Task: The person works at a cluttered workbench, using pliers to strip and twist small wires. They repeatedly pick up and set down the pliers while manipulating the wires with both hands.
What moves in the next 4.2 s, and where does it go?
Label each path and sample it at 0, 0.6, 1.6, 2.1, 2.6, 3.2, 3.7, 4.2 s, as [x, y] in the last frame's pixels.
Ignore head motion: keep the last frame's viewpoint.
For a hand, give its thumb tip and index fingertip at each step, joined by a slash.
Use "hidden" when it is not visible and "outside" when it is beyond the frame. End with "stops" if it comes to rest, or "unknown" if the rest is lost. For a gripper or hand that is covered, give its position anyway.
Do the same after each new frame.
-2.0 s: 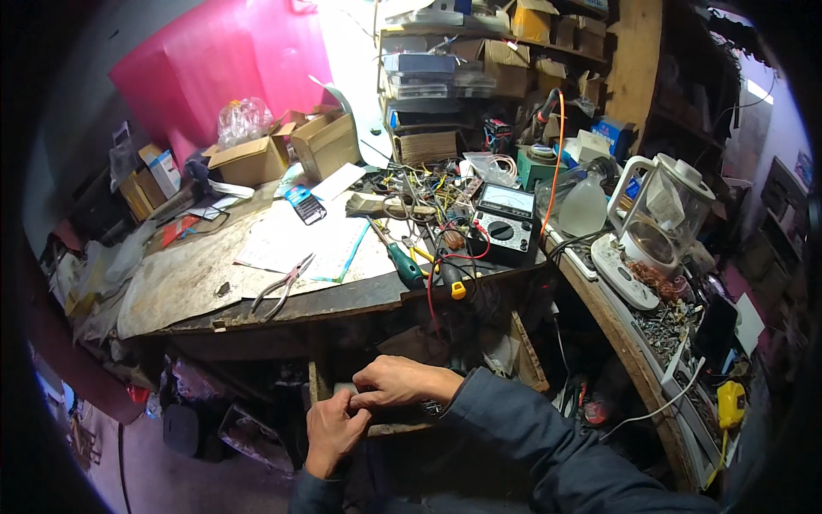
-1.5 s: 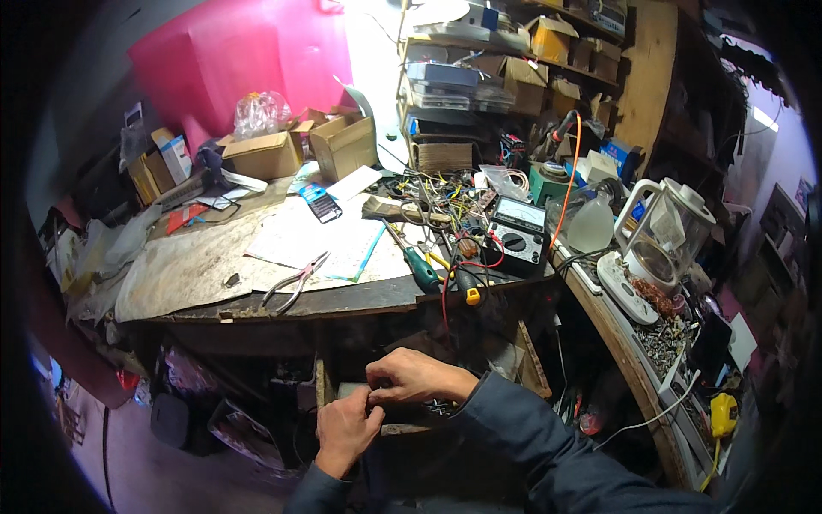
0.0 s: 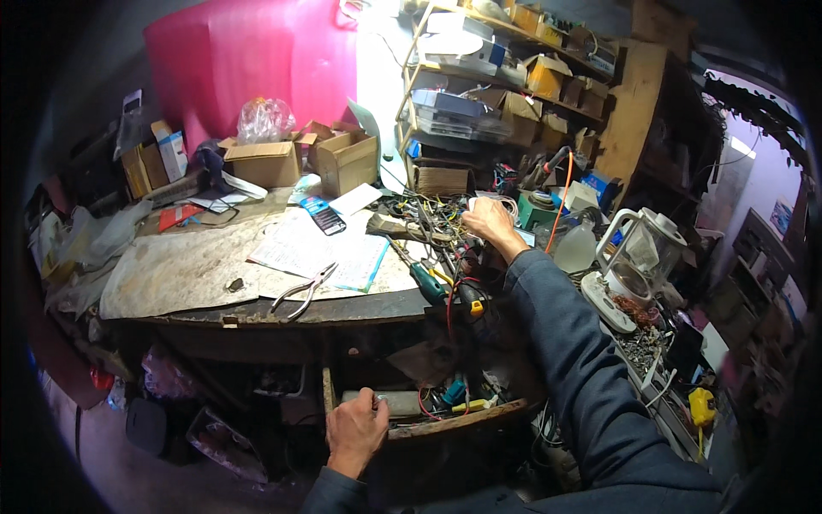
left hand: [384, 401]/[372, 404] [353, 385]/[335, 360] [357, 391]/[357, 392] [361, 392]/[360, 392] [367, 394]/[358, 386] [370, 395]/[370, 396] [371, 393]/[373, 397] [364, 391]/[372, 397]
right hand: [470, 217]/[477, 215] [394, 380]/[392, 371] [373, 378]/[371, 375] [372, 390]/[367, 386] [372, 381]/[372, 376] [375, 381]/[376, 375] [375, 377]/[376, 371] [374, 374]/[378, 369]

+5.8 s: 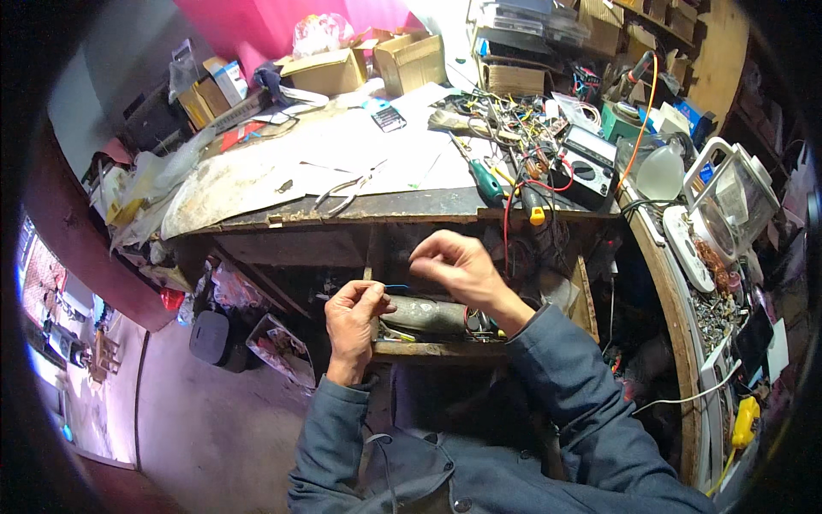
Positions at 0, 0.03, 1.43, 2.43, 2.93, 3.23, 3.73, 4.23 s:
left hand: [377, 285]/[382, 286] [376, 285]/[381, 286] [376, 288]/[377, 290] [399, 293]/[398, 289] stops
right hand: [415, 266]/[417, 263] [422, 258]/[423, 257] [420, 275]/[421, 268] [402, 294]/[411, 292] stops

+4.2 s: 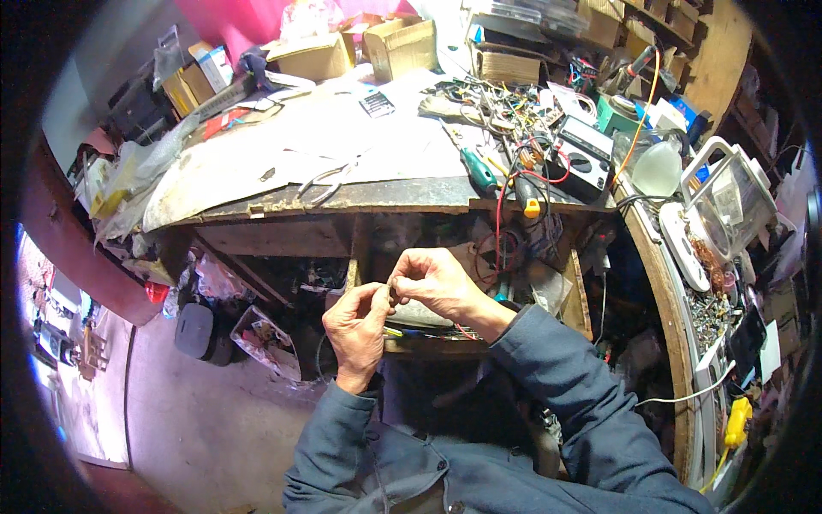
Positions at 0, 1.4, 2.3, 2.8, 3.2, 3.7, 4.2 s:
needle-nose pliers: [330, 179] [330, 179] [317, 166] [363, 264] [407, 279] stops
thin blue insulated wire: [388, 285] [384, 280] [400, 259] [404, 257] [410, 247] [393, 258] [401, 256]
left hand: [383, 290]/[385, 285] [376, 286]/[379, 283] [306, 170]/[300, 179] [361, 287]/[373, 285] [409, 302]/[407, 295] [412, 298]/[401, 301] [410, 292]/[400, 276]
right hand: [391, 284]/[394, 287] [393, 272]/[393, 277] [413, 243]/[416, 248] [421, 239]/[426, 242] [420, 245]/[429, 245] stops

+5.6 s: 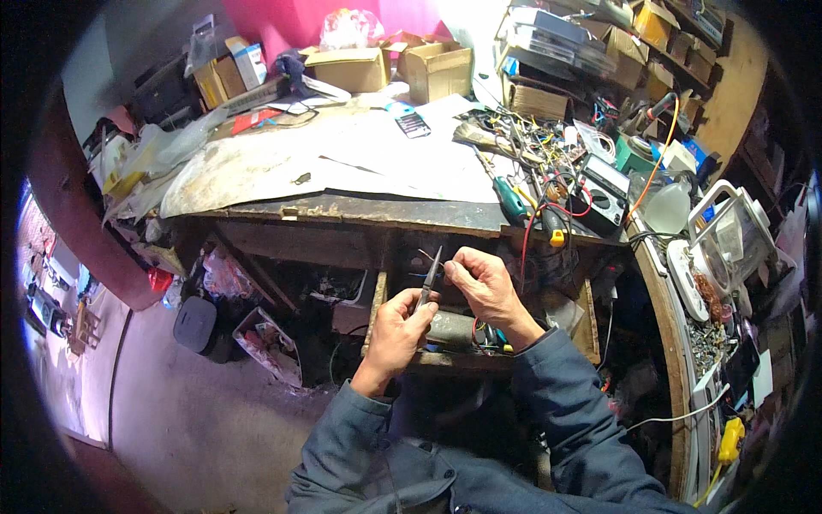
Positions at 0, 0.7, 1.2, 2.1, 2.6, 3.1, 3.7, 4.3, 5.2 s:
needle-nose pliers: [428, 285] [420, 279] [431, 281] [416, 270] [420, 273] [433, 278] [437, 294] [384, 162] [394, 178]
thin blue insulated wire: [434, 270] [452, 290] [488, 346] [462, 436] hidden hidden hidden hidden hidden
bare copper wire strands: hidden [426, 258] [450, 281] [417, 252] [420, 250] [435, 262] [454, 276] [456, 273] [452, 291]
left hand: [435, 305]/[439, 299] [430, 295]/[433, 293] [438, 300]/[441, 294] [424, 293]/[428, 288] [430, 294]/[433, 289] [434, 302]/[435, 292] [435, 313]/[437, 280] [377, 170]/[387, 157] [452, 294]/[452, 293]
right hand: [446, 266]/[455, 280] [480, 318]/[487, 332] [500, 372]/[509, 382] [457, 454]/[471, 456] [377, 396]/[374, 375] [440, 266]/[443, 256] [461, 272]/[461, 277] [464, 275]/[462, 280] [454, 298]/[456, 292]

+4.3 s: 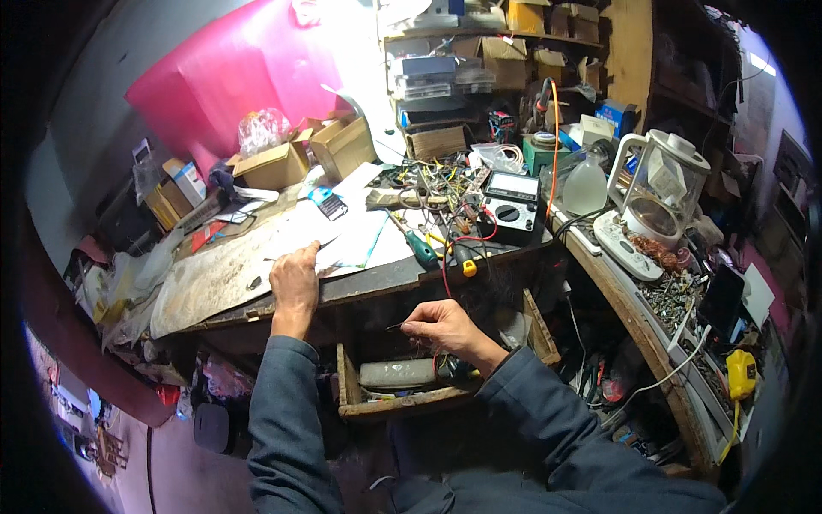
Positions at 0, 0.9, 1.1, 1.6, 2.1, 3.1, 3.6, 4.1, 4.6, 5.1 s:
needle-nose pliers: [312, 252] [327, 262] stops
bare copper wire strands: [398, 326] [400, 342] [409, 335] [468, 316] hidden hidden [452, 303] [454, 306] [471, 310] [479, 328]
left hand: [310, 260]/[315, 246] [398, 346]/[399, 345] [398, 345]/[400, 343] [467, 320]/[464, 318] [469, 309]/[471, 311] [467, 313]/[472, 315] [452, 309]/[461, 309] [456, 311]/[464, 312] [465, 315]/[471, 317] [481, 334]/[482, 340]
right hand: [405, 327]/[406, 331] [404, 348]/[406, 342] [418, 342]/[423, 334] [481, 319]/[484, 312] [641, 213]/[638, 210] [589, 214]/[591, 216] [454, 295]/[453, 299] [460, 298]/[456, 301] [483, 311]/[482, 305] [480, 323]/[481, 318]

